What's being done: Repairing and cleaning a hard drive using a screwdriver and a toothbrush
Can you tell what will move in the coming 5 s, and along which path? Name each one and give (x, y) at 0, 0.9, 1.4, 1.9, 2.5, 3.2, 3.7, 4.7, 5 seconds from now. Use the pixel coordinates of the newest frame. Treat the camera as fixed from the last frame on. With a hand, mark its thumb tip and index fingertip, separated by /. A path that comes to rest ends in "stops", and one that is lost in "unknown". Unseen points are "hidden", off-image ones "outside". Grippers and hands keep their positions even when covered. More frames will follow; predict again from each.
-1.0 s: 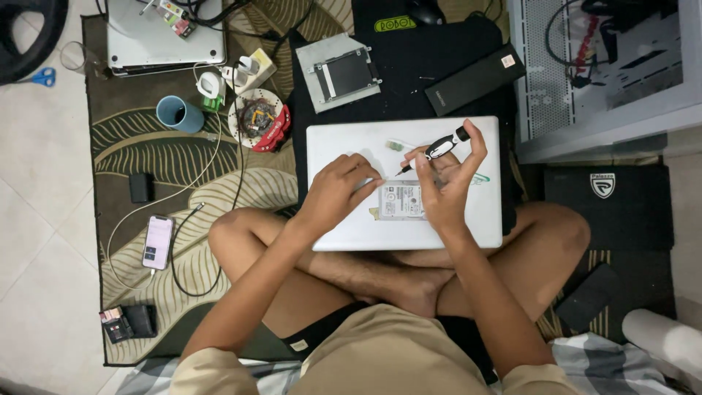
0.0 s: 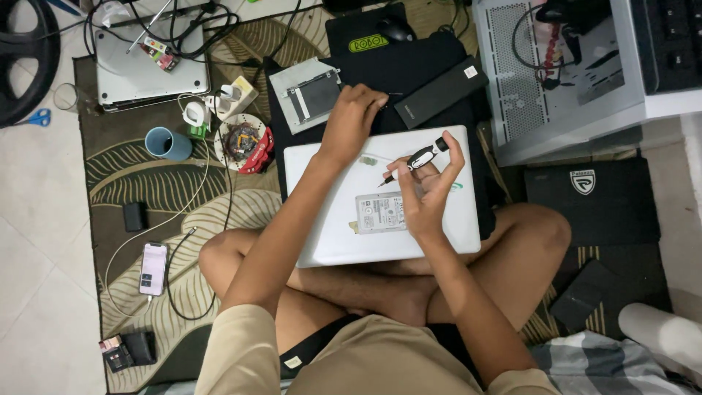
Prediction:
black and white screwdriver: (421, 158) (520, 195) (436, 250) (428, 245) (422, 115) (423, 142) (418, 208) (422, 234) (507, 139)
black screwdriver bit case: (441, 93) (426, 104) (372, 256) (361, 272) (352, 251) (349, 252) (347, 252) (360, 264) (448, 99)
small metal screwdriver bit: (395, 94) (395, 94) (395, 94) (395, 94) (394, 95) (392, 154) (389, 205) hidden hidden
left hand: (383, 103)/(387, 102) (418, 127)/(396, 111) (357, 274)/(344, 255) (350, 291)/(339, 273) (327, 294)/(313, 273) (324, 295)/(310, 277) (331, 294)/(315, 274) (348, 296)/(341, 266) (318, 246)/(317, 233)
right hand: (403, 165)/(450, 133) (508, 190)/(553, 170) (407, 249)/(406, 223) (401, 250)/(398, 244) (402, 112)/(402, 100) (394, 147)/(392, 140) (386, 214)/(394, 202) (392, 239)/(394, 210) (493, 108)/(500, 103)

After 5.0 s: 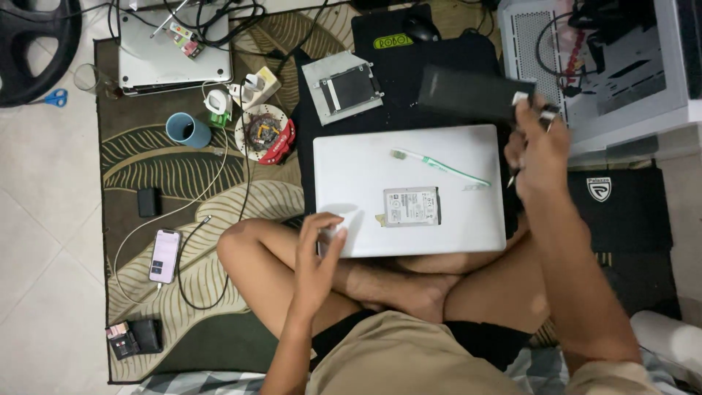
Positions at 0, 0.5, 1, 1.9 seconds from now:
black and white screwdriver: (535, 137) (516, 91) (425, 101) (414, 103)
black screwdriver bit case: (477, 95) (459, 73) stops
left hand: (344, 235)/(342, 222) (357, 200)/(356, 198) stops
right hand: (524, 106)/(529, 102) (490, 85)/(509, 89) (414, 111)/(419, 103) (416, 111)/(415, 97)

